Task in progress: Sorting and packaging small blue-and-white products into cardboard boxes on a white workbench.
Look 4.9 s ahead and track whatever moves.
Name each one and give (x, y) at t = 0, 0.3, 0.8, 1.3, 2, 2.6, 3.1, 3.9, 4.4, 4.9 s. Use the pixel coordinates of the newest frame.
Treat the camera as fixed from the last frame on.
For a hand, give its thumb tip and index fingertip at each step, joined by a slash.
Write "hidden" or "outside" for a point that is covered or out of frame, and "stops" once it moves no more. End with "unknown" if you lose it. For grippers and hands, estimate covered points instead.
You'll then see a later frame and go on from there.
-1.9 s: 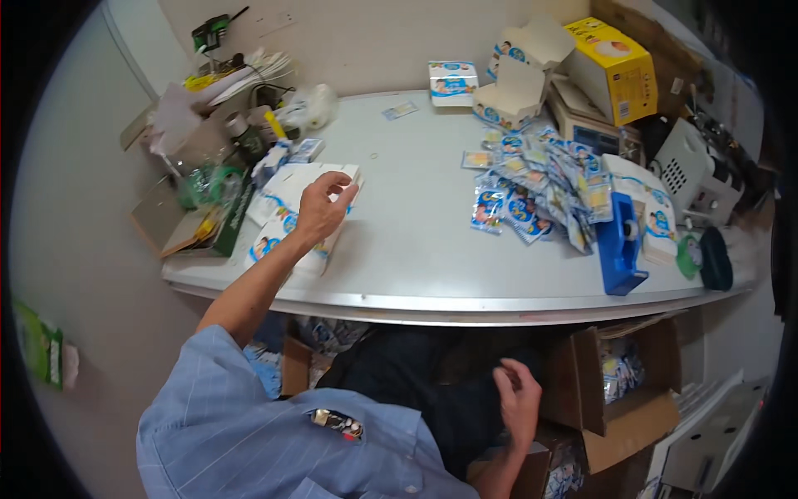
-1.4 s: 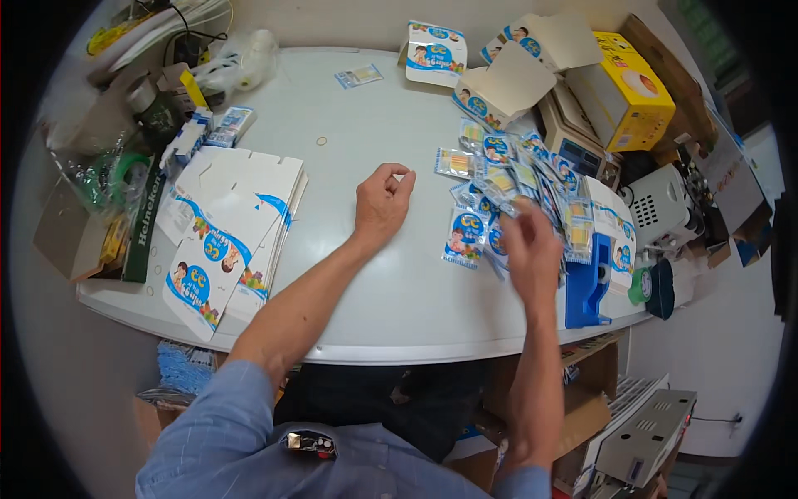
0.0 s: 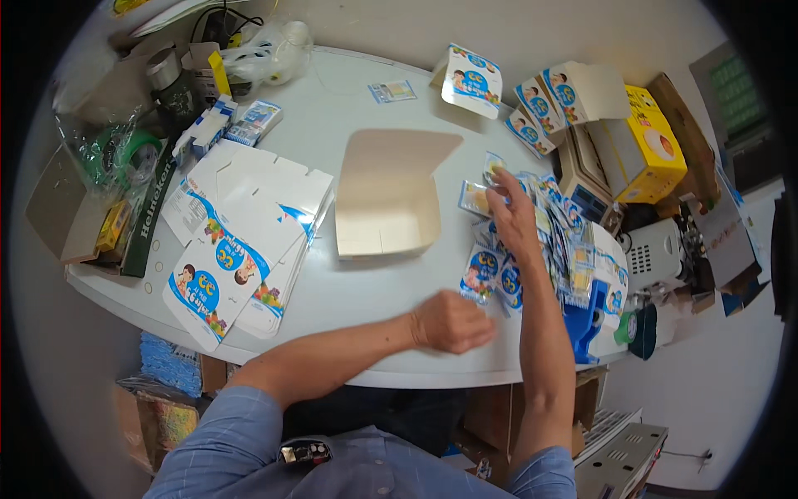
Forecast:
single blue-edged candy packet: (391, 91) (395, 96) (439, 161) (484, 169) hidden hidden hidden hidden hidden hidden
stack of blue-and-white candy packets: hidden hidden hidden hidden hidden hidden (474, 291) (457, 304) (471, 297) (472, 306)
left hand: (487, 328)/(478, 326) (490, 332)/(478, 330) (489, 312)/(476, 314) (479, 306)/(485, 272) (461, 298)/(464, 243) (476, 273)/(466, 231) (483, 272)/(475, 237) (470, 259)/(463, 256) (471, 312)/(474, 258) (463, 325)/(477, 270)
right hand: (486, 192)/(490, 170) (408, 126)/(406, 98) (435, 175)/(437, 151) (474, 185)/(489, 167) (473, 308)/(496, 274) (538, 302)/(528, 298) (473, 298)/(488, 295) (484, 300)/(492, 299) (506, 297)/(504, 285) (513, 306)/(515, 289)

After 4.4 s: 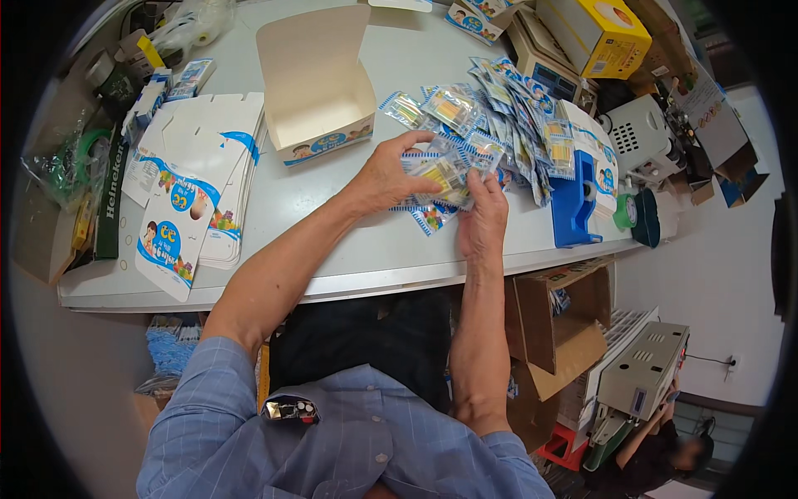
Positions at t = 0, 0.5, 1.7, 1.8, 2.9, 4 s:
stack of blue-and-white candy packets: (436, 177) (441, 187) (420, 179) (415, 181) (409, 152) (424, 158)
left hand: (440, 191)/(431, 138) (434, 208)/(437, 150) (403, 197)/(400, 149) (405, 201)/(402, 154) (411, 173)/(411, 155) (417, 186)/(415, 150)
right hand: (475, 169)/(471, 160) (486, 178)/(485, 162) (426, 195)/(437, 172) (423, 193)/(435, 168) (456, 116)/(469, 110) (442, 170)/(452, 146)

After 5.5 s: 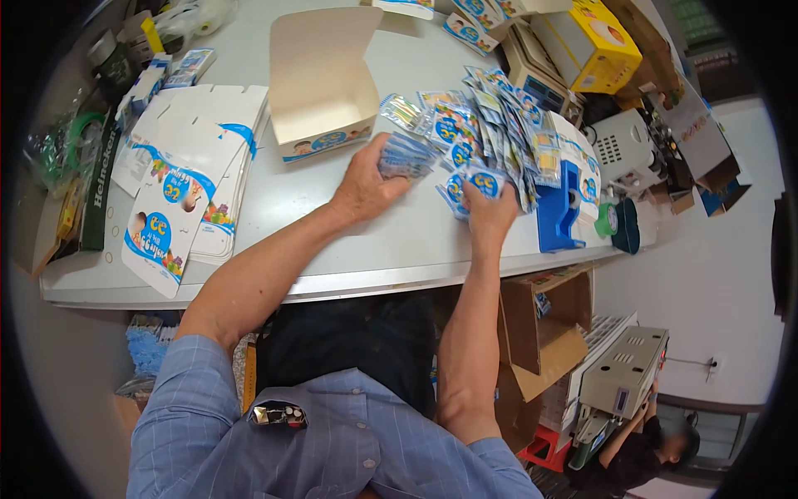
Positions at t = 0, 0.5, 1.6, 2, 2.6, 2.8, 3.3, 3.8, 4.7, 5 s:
stack of blue-and-white candy packets: (407, 157) (422, 174) (422, 172) (427, 180) (426, 174) (428, 174) (424, 175) (431, 181) stops
left hand: (403, 179)/(405, 152) (414, 200)/(414, 175) (412, 201)/(410, 142) (415, 207)/(418, 159) (412, 206)/(421, 150) (410, 203)/(420, 139) (421, 211)/(412, 148) (422, 208)/(424, 161) (423, 209)/(417, 132) (425, 213)/(412, 128)
right hand: (464, 182)/(478, 183) (413, 117)/(422, 110) (465, 133)/(431, 126) (449, 126)/(481, 128) (467, 163)/(478, 134) (467, 163)/(462, 132) (455, 142)/(423, 133) (478, 135)/(473, 120) (467, 156)/(445, 141) (476, 145)/(427, 125)

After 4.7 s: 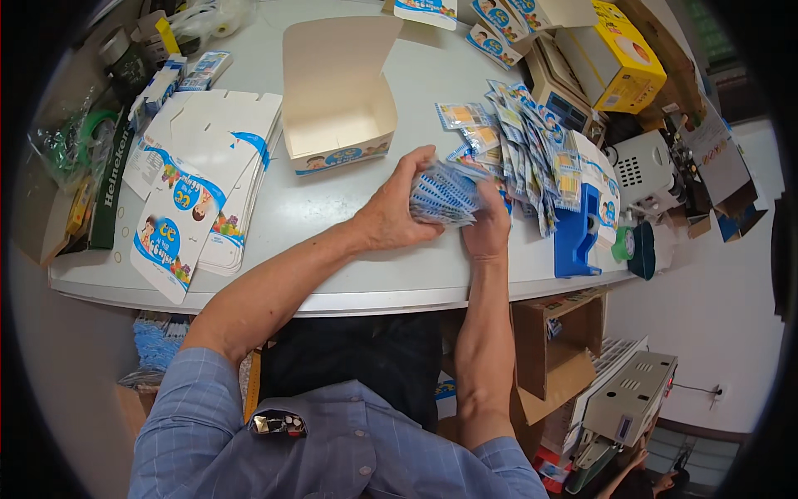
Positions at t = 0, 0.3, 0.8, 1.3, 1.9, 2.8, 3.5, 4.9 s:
open blue-and-white cardboard display box: (339, 110) (339, 110) (339, 110) (339, 110) (339, 110) (330, 137) (345, 115) (335, 109)
stack of blue-and-white candy packets: (444, 196) (446, 196) (449, 195) (446, 195) (444, 203) (342, 102) (354, 127) (333, 122)
left hand: (437, 230)/(434, 151) (439, 235)/(430, 146) (442, 232)/(430, 166) (441, 232)/(431, 167) (443, 247)/(434, 155) (366, 111)/(361, 107) (345, 142)/(347, 120) (444, 235)/(435, 194)
right hand: (484, 177)/(463, 160) (494, 168)/(445, 143) (463, 134)/(461, 96) (465, 138)/(458, 123) (481, 165)/(428, 158) (386, 165)/(376, 158) (372, 187)/(357, 183) (464, 196)/(459, 163)

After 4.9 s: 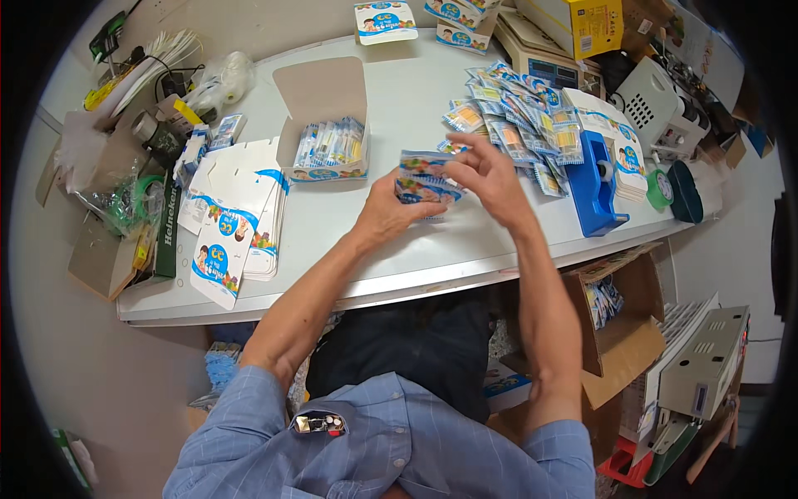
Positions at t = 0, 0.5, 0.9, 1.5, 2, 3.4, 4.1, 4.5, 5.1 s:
stack of blue-and-white candy packets: (426, 183) (420, 222) (418, 215) (414, 208) (430, 165) (421, 154) (433, 169) (448, 180) (444, 173)
left hand: (446, 213)/(433, 181) (420, 235)/(412, 193) (422, 230)/(412, 187) (425, 227)/(415, 184) (442, 181)/(434, 164) (434, 163)/(419, 160) (444, 184)/(433, 160) (451, 203)/(446, 173) (452, 208)/(428, 139)
right hand: (446, 171)/(439, 147) (470, 189)/(436, 166) (466, 174)/(422, 165) (456, 165)/(415, 164) (498, 178)/(506, 168) (493, 145)/(461, 119) (471, 135)/(470, 121) (461, 165)/(455, 142) (474, 144)/(444, 131)

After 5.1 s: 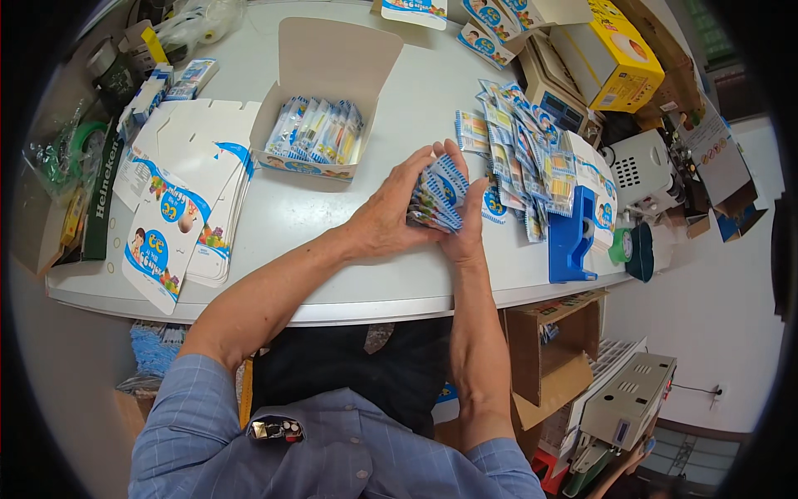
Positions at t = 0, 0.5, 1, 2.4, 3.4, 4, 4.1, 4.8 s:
stack of blue-and-white candy packets: (439, 195) (437, 200) (442, 201) (445, 207) (437, 197) (441, 216) (441, 202) (430, 201)
left hand: (436, 233)/(433, 152) (435, 228)/(427, 173) (440, 233)/(433, 183) (434, 242)/(431, 167) (439, 235)/(427, 182) (436, 238)/(442, 189) (436, 243)/(432, 179) (428, 244)/(424, 176)
right hand: (488, 180)/(447, 144) (461, 127)/(477, 122) (465, 145)/(474, 132) (501, 205)/(456, 173) (518, 183)/(521, 171) (468, 187)/(464, 178) (466, 171)/(464, 162) (469, 165)/(436, 153)

